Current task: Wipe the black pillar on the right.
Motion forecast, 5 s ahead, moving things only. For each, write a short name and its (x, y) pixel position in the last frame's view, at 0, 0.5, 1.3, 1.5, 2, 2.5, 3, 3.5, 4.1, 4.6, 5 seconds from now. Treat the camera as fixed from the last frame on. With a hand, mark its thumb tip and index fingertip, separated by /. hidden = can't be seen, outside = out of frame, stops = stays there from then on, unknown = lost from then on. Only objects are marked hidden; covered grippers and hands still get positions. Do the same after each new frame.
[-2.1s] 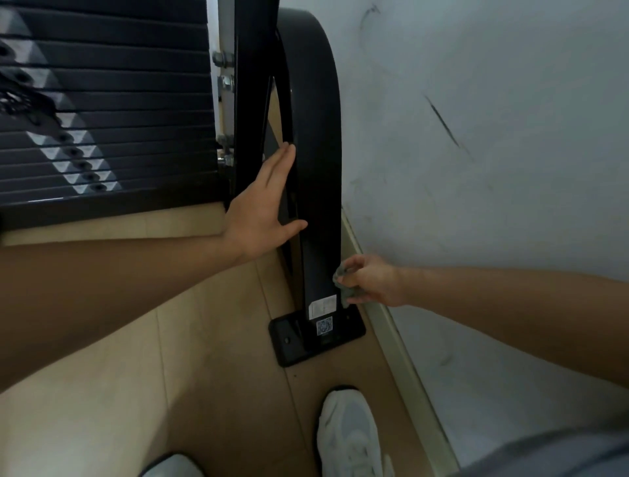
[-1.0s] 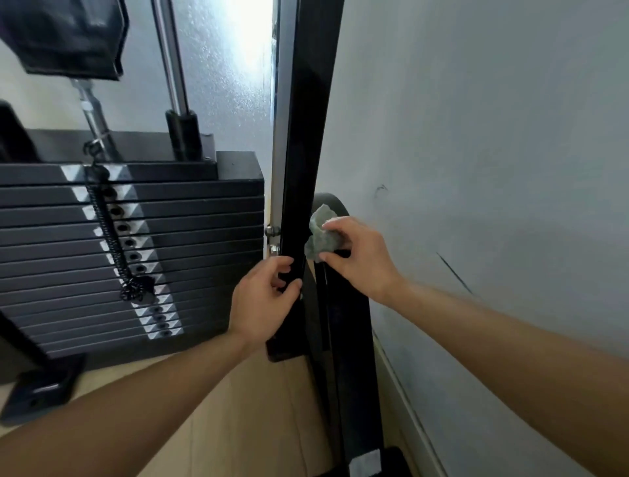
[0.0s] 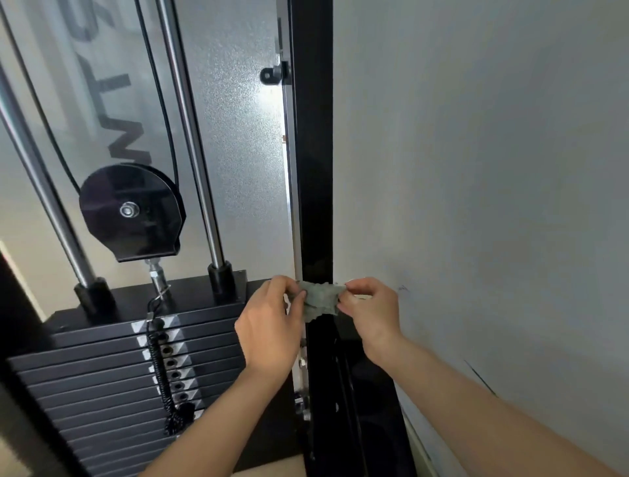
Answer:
small gray-green rag: (320, 300) (316, 178) outside outside outside hidden hidden hidden hidden hidden hidden
left hand: (299, 293)/(295, 295) (287, 159)/(289, 152) outside outside outside unknown
right hand: (341, 295)/(342, 288) (339, 167)/(342, 160) outside outside outside unknown

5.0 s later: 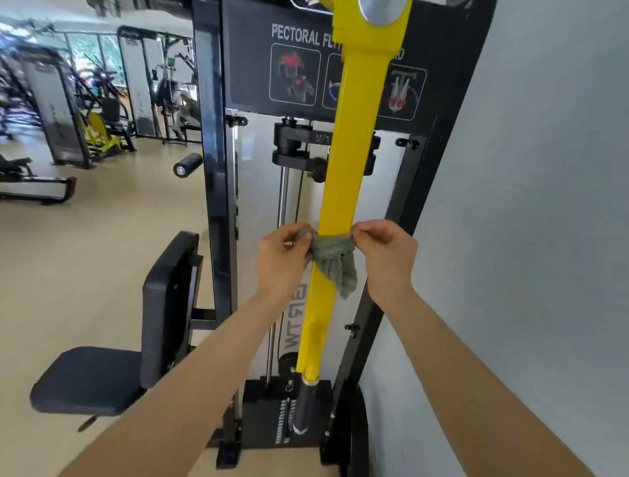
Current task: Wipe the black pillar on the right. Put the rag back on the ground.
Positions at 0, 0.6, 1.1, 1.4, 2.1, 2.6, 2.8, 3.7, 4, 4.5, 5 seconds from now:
small gray-green rag: (334, 258) (327, 262) (305, 346) (255, 453) outside outside outside outside outside outside (102, 245)
left hand: (305, 234)/(310, 229) (316, 234)/(317, 228) (293, 357)/(295, 352) (233, 455)/(236, 441) outside outside outside outside outside outside (95, 240)/(98, 241)
right hand: (355, 236)/(355, 227) (345, 243)/(349, 234) (319, 353)/(320, 341) (277, 447)/(275, 439) outside outside outside outside outside (5, 267)/outside (109, 249)/(110, 249)

